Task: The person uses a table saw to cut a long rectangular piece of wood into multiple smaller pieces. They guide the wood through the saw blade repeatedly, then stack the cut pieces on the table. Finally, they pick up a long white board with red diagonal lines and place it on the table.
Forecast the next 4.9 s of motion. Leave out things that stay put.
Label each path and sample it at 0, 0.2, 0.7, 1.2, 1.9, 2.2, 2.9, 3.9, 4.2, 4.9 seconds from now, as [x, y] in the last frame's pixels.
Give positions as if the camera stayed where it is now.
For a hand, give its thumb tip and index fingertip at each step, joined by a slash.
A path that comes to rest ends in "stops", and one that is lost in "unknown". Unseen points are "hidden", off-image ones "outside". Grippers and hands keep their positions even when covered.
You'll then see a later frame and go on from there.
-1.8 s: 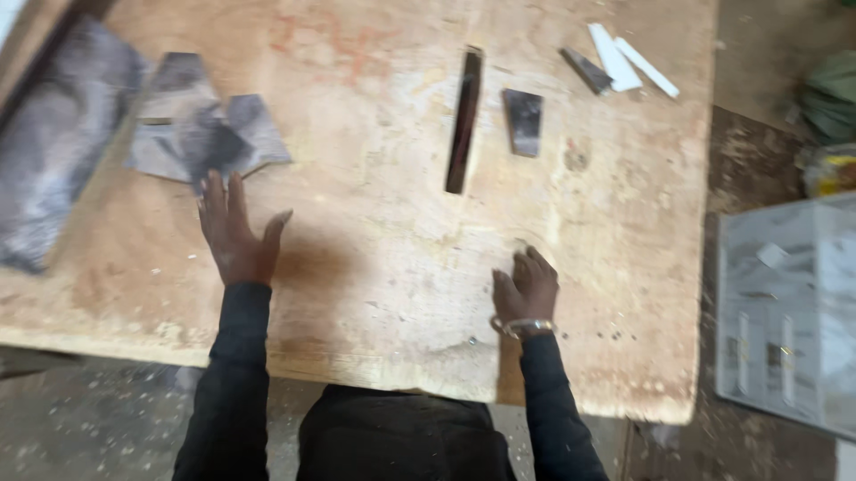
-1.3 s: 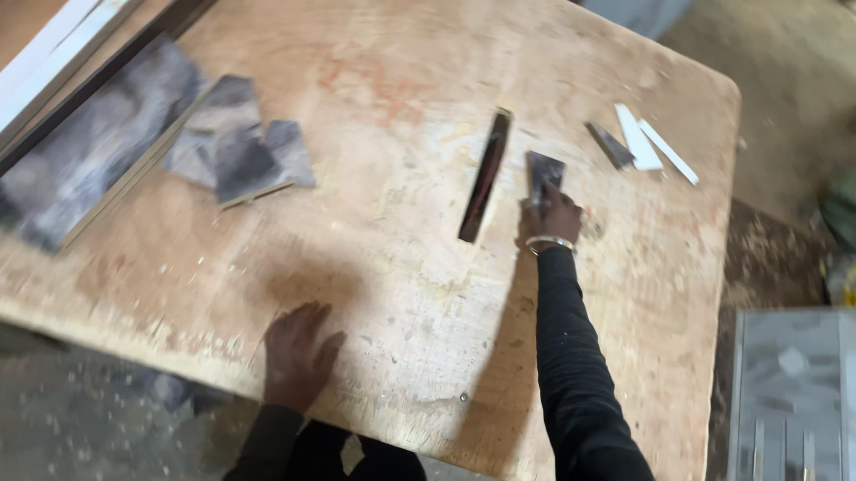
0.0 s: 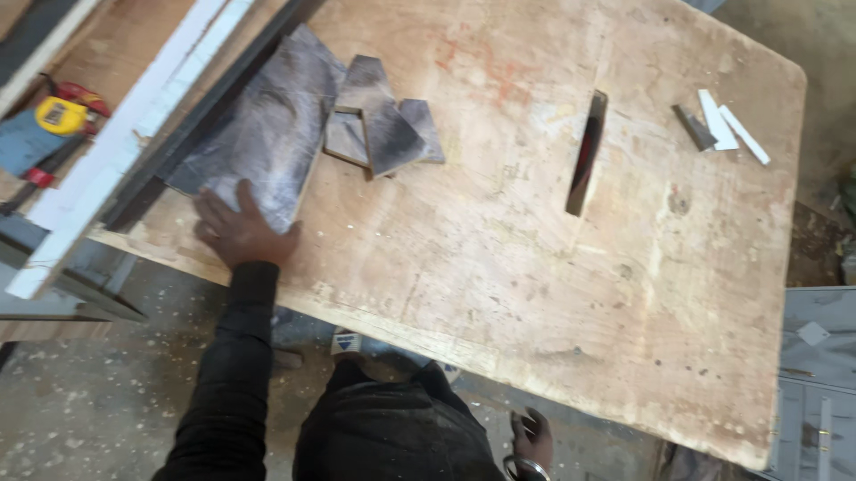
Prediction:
long grey marbled board: [278, 134] [277, 134] [514, 266] [583, 280] [591, 245] [590, 239] [589, 237] [595, 214] [597, 204] [622, 179]
left hand: [297, 221]/[237, 174] [289, 233]/[227, 195] [440, 362]/[450, 288] [508, 282]/[522, 239] [521, 232]/[538, 201] [521, 226]/[538, 195] [524, 231]/[534, 194] [528, 207]/[540, 172] [532, 197]/[544, 163] [548, 159]/[563, 122]
right hand: [511, 402]/[520, 400] [517, 407]/[520, 403] [650, 353]/[657, 345] [557, 323]/[589, 287] [566, 290]/[601, 240] [565, 286]/[601, 237] [565, 285]/[599, 237] [572, 259]/[606, 215] [573, 250]/[609, 207] [583, 218]/[621, 177]

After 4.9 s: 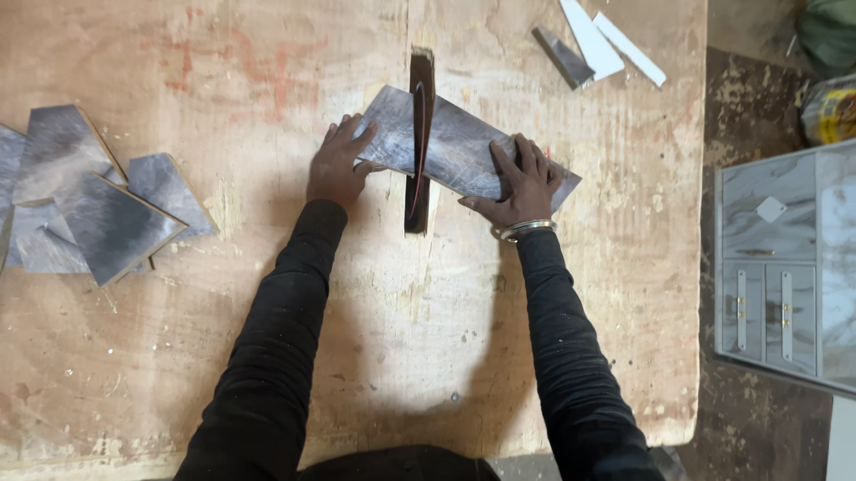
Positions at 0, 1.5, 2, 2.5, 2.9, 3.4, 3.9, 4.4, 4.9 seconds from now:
long grey marbled board: [484, 158] [434, 224] [434, 211] [437, 190] [437, 172] [468, 135] [502, 209] [427, 245] [417, 225]
grey marbled trapezoid wood piece: [388, 130] outside stops
grey marbled trapezoid wood piece: hidden hidden hidden hidden hidden [390, 144] [162, 150] [9, 86] [9, 86]
left hand: [385, 159]/[385, 108] [391, 285]/[375, 203] [392, 274]/[376, 191] [392, 253]/[377, 170] [394, 235]/[379, 151] [402, 197]/[378, 110] [263, 190]/[143, 145] [388, 276]/[385, 234] [379, 251]/[377, 211]
right hand: [458, 210]/[492, 144] [451, 269]/[468, 193] [451, 258]/[472, 183] [450, 236]/[479, 165] [451, 221]/[481, 148] [453, 187]/[488, 119] [491, 257]/[525, 216] [442, 299]/[452, 258] [436, 281]/[455, 222]

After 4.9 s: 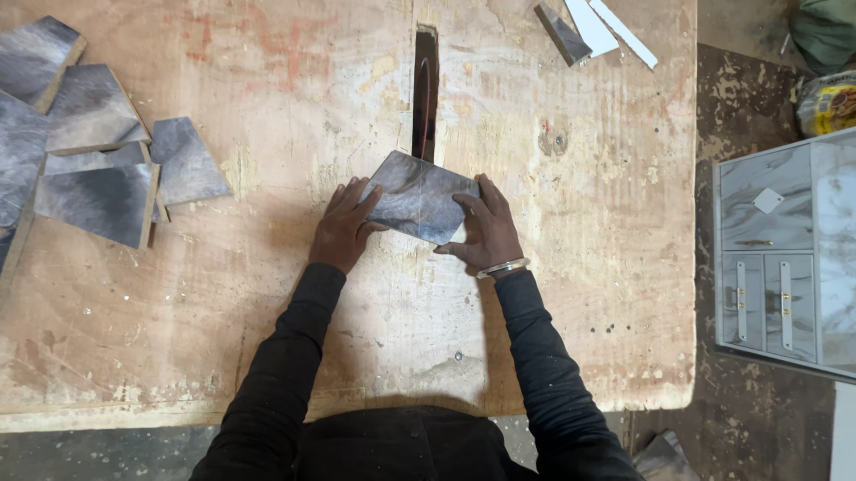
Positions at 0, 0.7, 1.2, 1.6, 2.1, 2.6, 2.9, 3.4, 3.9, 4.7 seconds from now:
long grey marbled board: [421, 198] [422, 194] [422, 182] [423, 168] [424, 147] [467, 102] [481, 217] [228, 247] [225, 261] [225, 261]
long grey marbled board: [20, 130] [20, 130] [20, 130] [20, 130] [20, 130] [20, 130] [20, 130] [20, 130] [74, 164] [107, 236]
grey marbled trapezoid wood piece: hidden hidden hidden hidden hidden [388, 103] [340, 191] [184, 172] [209, 172] [257, 195]
left hand: [385, 221]/[383, 181] [383, 217]/[384, 177] [385, 208]/[386, 169] [386, 195]/[385, 155] [387, 175]/[387, 135] [387, 123]/[382, 77] [336, 223]/[316, 187] [151, 224]/[31, 204] [85, 286]/outside [64, 365]/[98, 328]
right hand: [439, 253]/[458, 196] [441, 251]/[460, 190] [444, 241]/[461, 180] [443, 230]/[462, 169] [445, 212]/[462, 151] [454, 157]/[485, 108] [460, 243]/[497, 220] [267, 256]/[266, 195] [281, 305]/[283, 257] [277, 240]/[296, 186]

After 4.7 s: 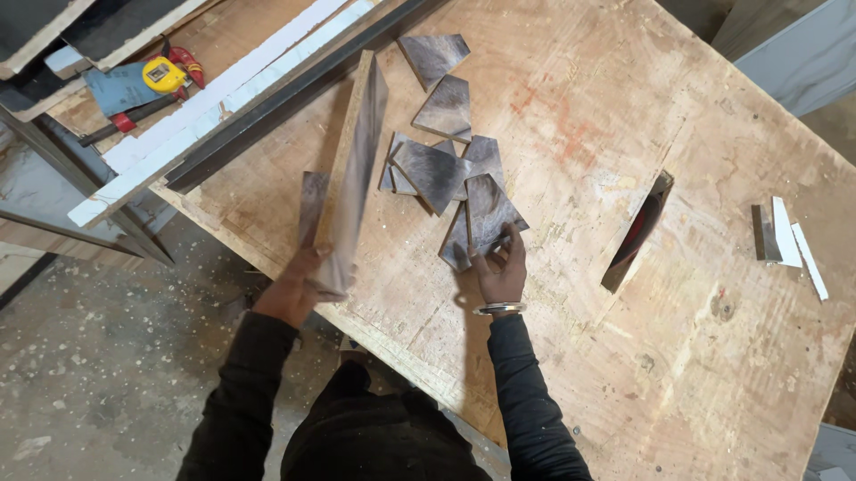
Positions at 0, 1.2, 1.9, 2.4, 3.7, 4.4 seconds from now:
long grey marbled board: [350, 174] [577, 354] [620, 324] [620, 324] [589, 319] [596, 305]
left hand: [319, 246]/[320, 232] [515, 344]/[538, 299] [555, 325]/[570, 291] [626, 370]/[654, 320] [534, 304]/[552, 261] [549, 288]/[571, 246]
right hand: [471, 249]/[510, 220] [554, 408]/[618, 387] [601, 356]/[661, 321] [613, 357]/[666, 320] [573, 366]/[634, 336] [578, 359]/[635, 326]

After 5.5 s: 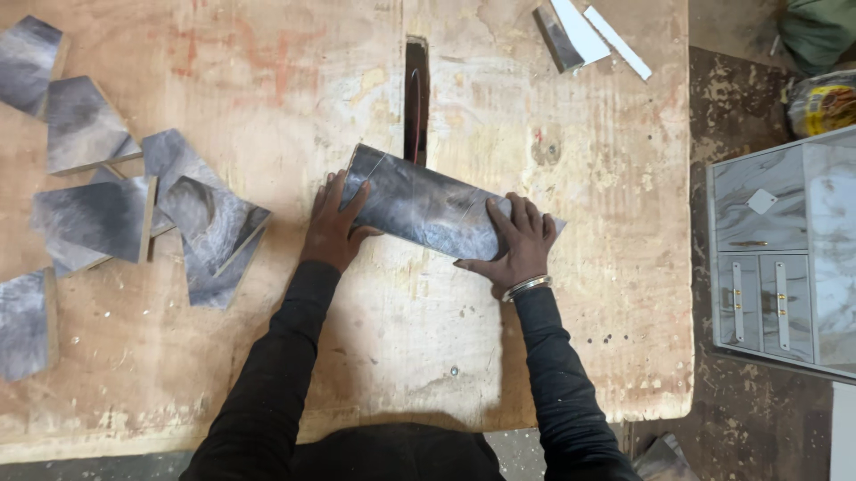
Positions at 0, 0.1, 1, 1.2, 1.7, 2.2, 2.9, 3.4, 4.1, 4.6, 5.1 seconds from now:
long grey marbled board: [448, 210] [447, 210] [447, 172] [448, 159] [473, 133] [579, 222] stops
dark blue-grey trapezoid wood piece: hidden hidden hidden hidden [378, 112] [401, 279] [428, 225] [424, 212] [426, 206] [427, 198] [427, 187]
left hand: [382, 229]/[371, 177] [381, 227]/[371, 175] [383, 196]/[373, 145] [385, 180]/[375, 128] [386, 146]/[373, 88] [410, 320]/[380, 275] [402, 264]/[400, 219] [402, 243]/[397, 205] [401, 240]/[398, 203] [404, 230]/[400, 193] [403, 219]/[401, 181]
right hand: [457, 269]/[491, 202] [456, 269]/[490, 202] [458, 238]/[492, 169] [458, 227]/[492, 157] [463, 197]/[500, 131] [483, 277]/[509, 243] [439, 266]/[451, 216] [436, 253]/[446, 206] [435, 248]/[448, 201] [434, 238]/[449, 192] [434, 226]/[449, 180]

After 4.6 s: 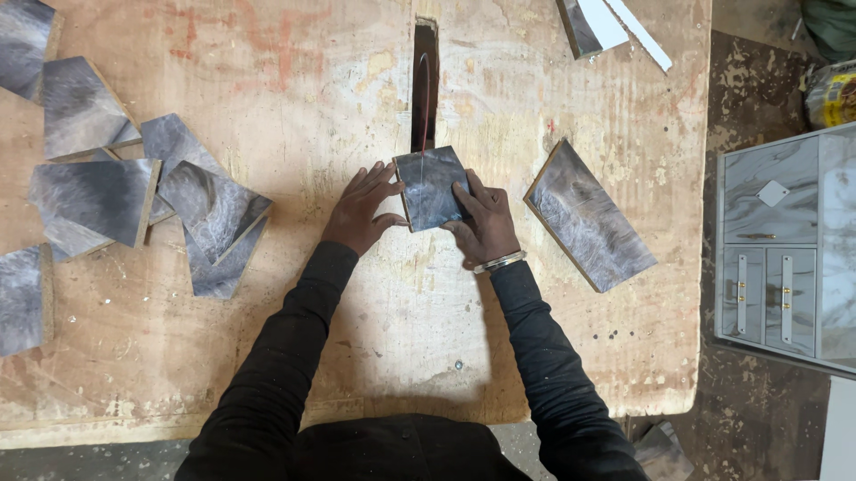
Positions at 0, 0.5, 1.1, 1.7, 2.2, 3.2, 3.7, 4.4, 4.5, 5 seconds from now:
long grey marbled board: [587, 216] [587, 216] [587, 216] [587, 216] [587, 216] [587, 216] [587, 216] [593, 221] [587, 205] [481, 285]
dark blue-grey trapezoid wood piece: [433, 188] [433, 177] [434, 161] [436, 147] [438, 136] [491, 136] [470, 246] [140, 283] stops
thin grey wedge offcut: hidden hidden hidden hidden hidden [381, 118] [381, 241] [279, 278] [263, 284] [175, 317]
left hand: [409, 221]/[406, 183] [409, 210]/[407, 171] [412, 193]/[408, 153] [413, 178]/[410, 136] [415, 165]/[412, 123] [367, 112]/[354, 76] [390, 244]/[375, 211] [327, 308]/[303, 297] [259, 307]/[243, 295] [433, 326]/[432, 248]
right hand: [440, 230]/[456, 182] [440, 217]/[456, 170] [441, 201]/[458, 153] [440, 187]/[459, 138] [439, 175]/[459, 127] [483, 174]/[512, 141] [472, 273]/[495, 252] [516, 231]/[572, 192] [549, 237]/[607, 202] [490, 315]/[489, 281]

